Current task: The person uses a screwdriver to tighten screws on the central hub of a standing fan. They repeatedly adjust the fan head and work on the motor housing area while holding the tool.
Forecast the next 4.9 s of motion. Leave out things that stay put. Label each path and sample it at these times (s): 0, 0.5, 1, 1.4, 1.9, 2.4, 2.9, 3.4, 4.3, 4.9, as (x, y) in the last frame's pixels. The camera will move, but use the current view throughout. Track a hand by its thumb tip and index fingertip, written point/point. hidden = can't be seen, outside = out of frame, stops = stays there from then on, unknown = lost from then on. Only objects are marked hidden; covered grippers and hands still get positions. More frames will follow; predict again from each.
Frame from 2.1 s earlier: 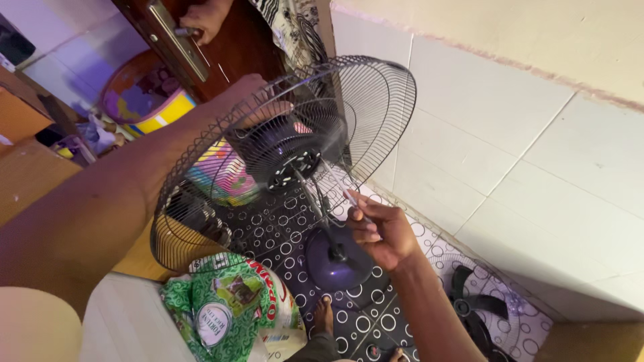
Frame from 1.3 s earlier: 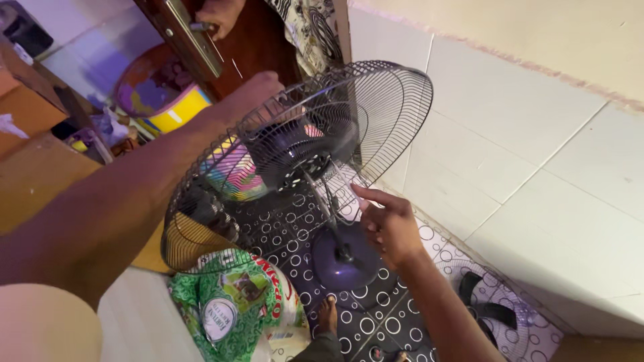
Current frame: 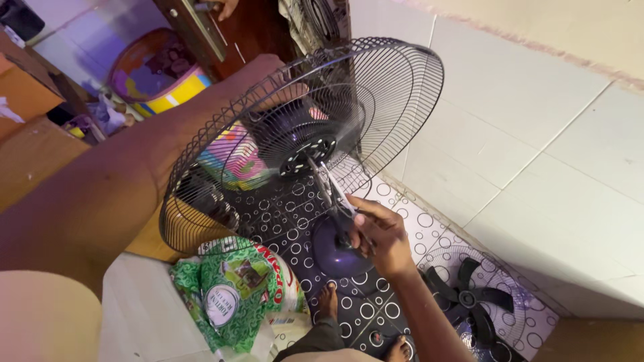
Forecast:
black standing fan with wire grille: (307, 153) (317, 150) (319, 153) (320, 153) (315, 150) (307, 156) stops
slim clear-handled screwdriver: (346, 204) (358, 217) (348, 239) (351, 235) (359, 247) (358, 243) (357, 252) (359, 258) (345, 232) (349, 224)
left hand: (307, 93)/(279, 98) (304, 78)/(288, 72) (307, 91)/(293, 89) (310, 91)/(292, 92) (300, 71)/(293, 72) (267, 156)/(261, 148) (328, 212)/(337, 210) (332, 219)/(341, 209) (328, 212)/(337, 209) (316, 188)/(320, 187)
right hand: (358, 214)/(347, 199) (357, 218)/(345, 217) (351, 213)/(331, 199) (354, 213)/(339, 191) (364, 230)/(351, 195) (358, 228)/(350, 199) (342, 221)/(340, 214) (344, 228)/(340, 223) (342, 236)/(343, 225) (363, 232)/(352, 231)

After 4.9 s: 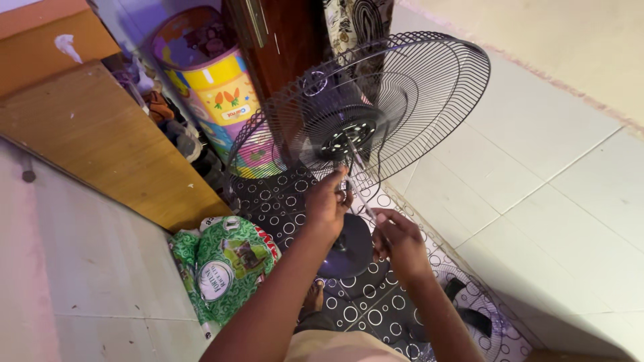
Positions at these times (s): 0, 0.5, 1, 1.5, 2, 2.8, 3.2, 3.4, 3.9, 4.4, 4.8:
slim clear-handled screwdriver: (366, 207) (369, 193) (367, 192) (363, 195) (368, 197) (366, 189) (359, 193) (358, 193) (359, 197) (364, 195) (368, 192)
left hand: (339, 171)/(342, 171) (348, 161)/(349, 159) (348, 157)/(348, 156) (338, 189)/(346, 189) (331, 199)/(344, 197) (228, 161)/(253, 170) (281, 118)/(317, 134) (298, 138)/(320, 125) (317, 146)/(327, 121) (295, 129)/(329, 122) (289, 111)/(325, 104)
right hand: (379, 217)/(367, 216) (375, 203)/(367, 197) (370, 201)/(364, 192) (368, 197)/(360, 191) (375, 193)/(359, 189) (378, 198)/(364, 184) (372, 202)/(359, 186) (371, 203)/(359, 188) (369, 205)/(357, 189) (377, 202)/(363, 187) (380, 196)/(365, 183)

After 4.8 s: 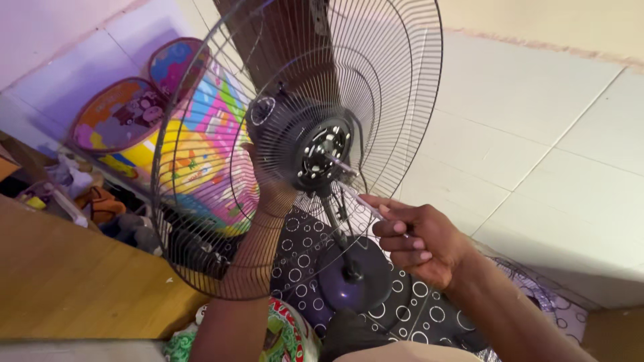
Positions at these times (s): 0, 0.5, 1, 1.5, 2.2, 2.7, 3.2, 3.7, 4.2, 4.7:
left hand: (247, 146)/(285, 125) (251, 149)/(284, 123) (267, 159)/(271, 132) (265, 151)/(288, 128) (256, 147)/(288, 128) (256, 148)/(289, 127) (257, 147)/(288, 128) stops
right hand: (388, 208)/(363, 198) (389, 209)/(364, 197) (384, 204)/(365, 197) (382, 199)/(372, 190) (393, 222)/(376, 204) (389, 224)/(374, 211) (390, 222)/(372, 212) (390, 222)/(371, 211) (389, 222)/(370, 212) (384, 219)/(360, 204)

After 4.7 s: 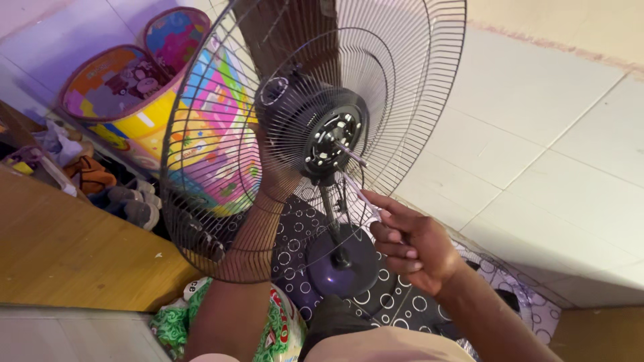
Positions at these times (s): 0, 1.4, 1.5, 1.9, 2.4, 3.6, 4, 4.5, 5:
black standing fan with wire grille: (332, 141) (334, 141) (334, 141) (328, 133) (331, 134) (371, 160) stops
slim clear-handled screwdriver: (370, 205) (387, 204) (386, 205) (383, 204) (369, 196) (397, 227) (405, 237) (408, 239) (411, 240)
left hand: (254, 123)/(292, 107) (299, 280)/(280, 251) (280, 263)/(264, 240) (255, 244)/(248, 226) (265, 245)/(258, 229) (340, 248)/(347, 242) (385, 221)/(385, 206) (379, 209)/(390, 214) (380, 215)/(388, 204)
right hand: (388, 212)/(363, 194) (397, 205)/(370, 188) (396, 207)/(368, 190) (395, 207)/(368, 185) (385, 216)/(367, 187) (411, 259)/(399, 225) (420, 275)/(412, 239) (424, 279)/(417, 243) (431, 276)/(417, 240)

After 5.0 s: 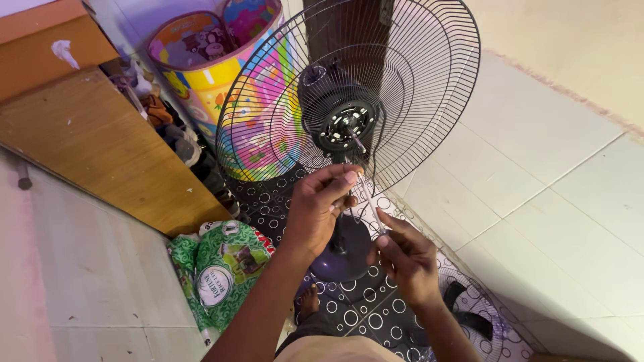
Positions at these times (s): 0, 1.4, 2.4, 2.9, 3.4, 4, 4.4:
slim clear-handled screwdriver: (374, 209) (370, 206) (390, 192) (384, 181) (377, 190) (354, 184) (351, 182)
left hand: (349, 176)/(359, 172) (336, 161)/(338, 178) (356, 140)/(365, 141) (328, 166)/(343, 166) (330, 173)/(337, 167) (320, 187)/(328, 187) (115, 59)/(128, 60)
right hand: (382, 239)/(379, 211) (378, 226)/(373, 208) (399, 207)/(394, 191) (397, 196)/(386, 181) (389, 208)/(378, 191) (366, 201)/(356, 186) (363, 200)/(354, 185)

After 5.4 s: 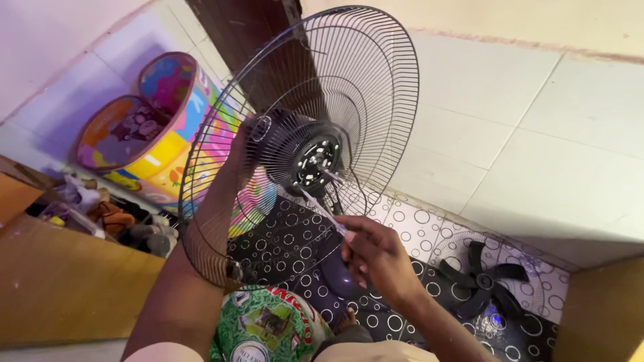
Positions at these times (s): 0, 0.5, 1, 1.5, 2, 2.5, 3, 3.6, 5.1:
black standing fan with wire grille: (315, 161) (322, 157) (322, 153) (323, 155) (325, 157) (322, 158) (321, 149) (321, 154) (327, 157)
slim clear-handled screwdriver: (332, 220) (336, 218) (328, 207) (329, 206) (326, 203) (323, 201) (321, 190) (335, 215) (329, 205)
left hand: (248, 115)/(274, 121) (256, 105)/(283, 122) (258, 104)/(281, 119) (259, 105)/(276, 110) (260, 104)/(275, 119) (258, 103)/(272, 113) (257, 100)/(276, 118) (254, 105)/(276, 117) (254, 104)/(270, 108)
right hand: (349, 235)/(336, 220) (353, 229)/(333, 213) (345, 222)/(326, 203) (345, 217)/(331, 201) (345, 222)/(330, 201) (349, 221)/(333, 199) (353, 224)/(326, 196) (353, 224)/(334, 207) (345, 212)/(327, 198)

